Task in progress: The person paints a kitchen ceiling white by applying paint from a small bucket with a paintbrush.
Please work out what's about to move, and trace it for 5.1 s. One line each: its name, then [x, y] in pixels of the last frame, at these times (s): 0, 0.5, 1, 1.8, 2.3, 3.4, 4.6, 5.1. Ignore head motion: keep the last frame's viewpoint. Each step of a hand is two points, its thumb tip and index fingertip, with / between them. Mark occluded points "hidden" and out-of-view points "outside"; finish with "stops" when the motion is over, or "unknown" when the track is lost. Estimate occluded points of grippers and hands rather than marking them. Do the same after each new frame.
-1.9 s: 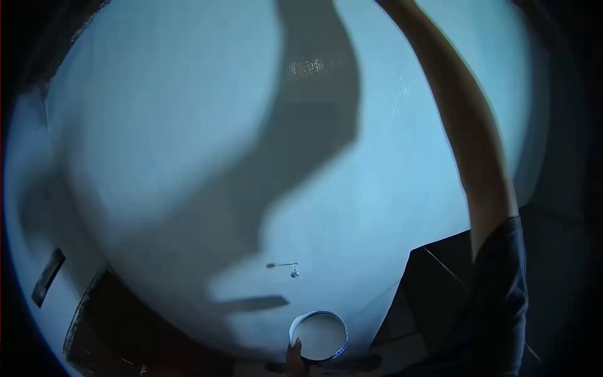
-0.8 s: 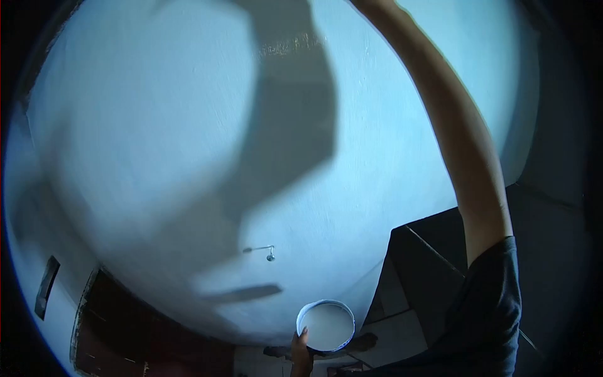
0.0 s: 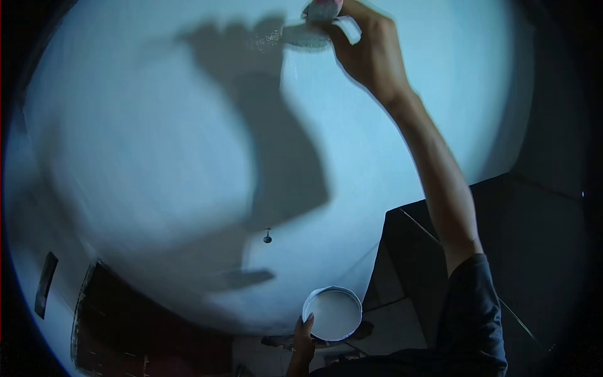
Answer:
small round paint bucket: [333, 314] [332, 314] [334, 313] [337, 314] [332, 315] [320, 320] [321, 322] [327, 319]
paintbrush with red-tipped handle: [316, 19] [348, 201] [386, 8] [361, 226] [392, 104] [343, 194] [335, 270] [342, 283]
left hand: [309, 315]/[312, 313] [309, 317]/[313, 315] [309, 315]/[318, 314] [317, 317]/[318, 313] [311, 318]/[315, 316] [299, 324]/[303, 320] [300, 325]/[304, 321] [304, 322]/[307, 316]
right hand: [322, 26]/[317, 15] [344, 215]/[346, 212] outside [368, 236]/[365, 233] [396, 116]/[394, 109] [341, 215]/[342, 214] [338, 282]/[335, 278] [346, 281]/[345, 276]

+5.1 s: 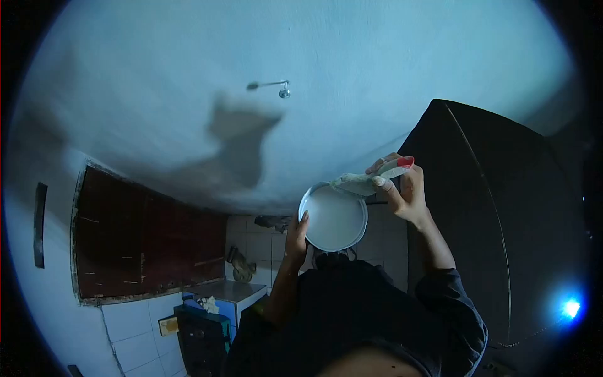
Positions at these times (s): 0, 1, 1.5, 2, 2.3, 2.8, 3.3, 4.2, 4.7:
small round paint bucket: [333, 217] [337, 213] [340, 211] [335, 210] [329, 194] [334, 193] [339, 195] [349, 199] [341, 205]
paintbrush with red-tipped handle: [372, 178] [349, 188] [360, 185] [379, 229] [525, 93] hidden hidden hidden hidden
left hand: [306, 216]/[309, 209] [308, 208]/[314, 203] [310, 208]/[314, 202] [310, 207]/[315, 198] [310, 216]/[303, 194] [318, 215]/[308, 186] unknown
right hand: [378, 177]/[377, 170] [350, 180]/[349, 176] [364, 184]/[362, 177] [403, 227]/[386, 221] [533, 124]/[537, 105] unknown

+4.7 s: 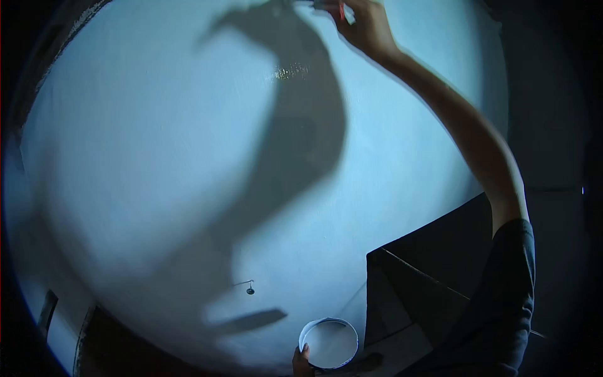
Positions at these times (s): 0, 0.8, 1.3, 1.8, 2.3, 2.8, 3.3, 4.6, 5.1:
small round paint bucket: [329, 344] [337, 341] [332, 345] [334, 346] [338, 347] [344, 353] stops
paintbrush with red-tipped handle: [320, 5] [341, 59] [350, 92] [368, 172] [376, 230] [391, 71] [388, 250] [390, 124] [379, 228]
left hand: [303, 344]/[307, 339] [312, 344]/[311, 336] [308, 347]/[310, 343] [307, 346]/[306, 341] [311, 348]/[311, 344] [322, 354]/[322, 352] stops
right hand: [329, 9]/outside outside [356, 88]/[348, 78] outside [383, 242]/[381, 237] [397, 86]/[395, 74] [398, 259]/[393, 254] [397, 142]/[391, 126] [389, 250]/[386, 244]

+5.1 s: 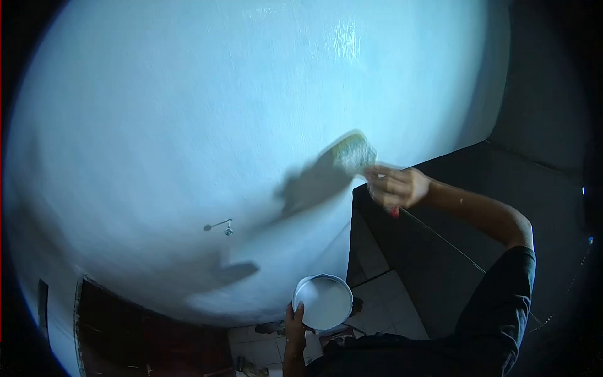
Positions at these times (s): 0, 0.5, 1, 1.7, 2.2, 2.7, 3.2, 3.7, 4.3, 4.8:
small round paint bucket: [323, 302] [321, 304] [316, 295] [322, 296] [308, 299] [311, 300] [322, 302] [333, 300] [339, 294] [343, 289]
paintbrush with red-tipped handle: [369, 172] [357, 121] [342, 177] [322, 239] [272, 270] [307, 301] [320, 300] [330, 301] [328, 288] [330, 271]
left hand: [301, 304]/[301, 299] [298, 306]/[300, 301] [295, 300]/[294, 293] [309, 300]/[298, 289] [282, 304]/[290, 297] [284, 307]/[295, 301] [301, 305]/[304, 300] [311, 299]/[306, 290] [327, 297]/[330, 289] [333, 272]/[330, 269]
right hand: [379, 197]/[376, 190] [361, 129]/[356, 120] unknown

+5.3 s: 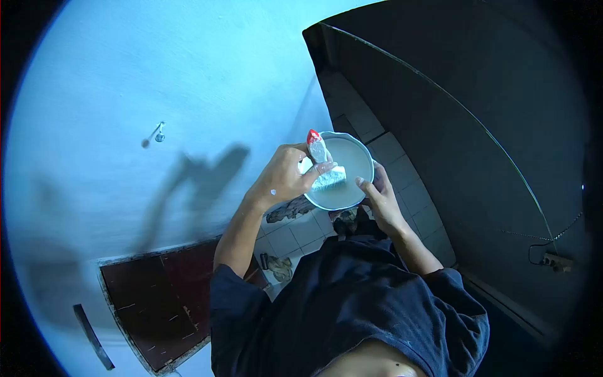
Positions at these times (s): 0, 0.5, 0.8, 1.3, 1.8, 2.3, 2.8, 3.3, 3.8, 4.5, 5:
small round paint bucket: [336, 172] [353, 156] [365, 143] [361, 150] [369, 148] [362, 151] stops
paintbrush with red-tipped handle: [323, 162] [337, 161] [345, 132] hidden outside outside outside outside [259, 2] [279, 56] [248, 53]
left hand: [330, 167]/[326, 161] [335, 168]/[339, 162] [340, 134]/[342, 128] unknown
right hand: [360, 178]/[365, 160] [374, 168]/[378, 153] [383, 158]/[395, 142] [380, 165]/[389, 150] [382, 164]/[392, 152] [375, 163]/[385, 153] stops

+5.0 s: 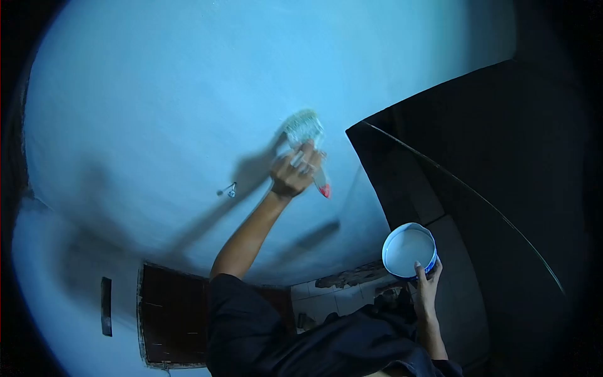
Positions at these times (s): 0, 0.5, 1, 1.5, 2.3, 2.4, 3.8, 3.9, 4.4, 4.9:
small round paint bucket: [409, 251] [409, 251] [405, 252] [403, 253] [395, 254] [392, 254] [382, 255] [381, 254] [374, 249] [385, 240]
paintbrush with red-tipped handle: [310, 151] [273, 151] [232, 160] [265, 186] [283, 198] [306, 212] [313, 232] [309, 237] [317, 235] [371, 252]
left hand: [322, 163]/[318, 159] [294, 157]/[289, 154] [245, 162]/[239, 164] [274, 189]/[272, 189] [290, 207]/[290, 203] [308, 218]/[310, 214] [312, 237]/[309, 232] [308, 237]/[306, 233] [320, 235]/[317, 231] [369, 260]/[372, 248]
right hand: [419, 263]/[432, 255] [418, 263]/[432, 253] [414, 264]/[429, 252] [414, 264]/[428, 252] [406, 264]/[423, 250] [404, 265]/[420, 251] [394, 266]/[406, 250] [393, 266]/[403, 249] [386, 263]/[395, 246] [393, 257]/[405, 245]

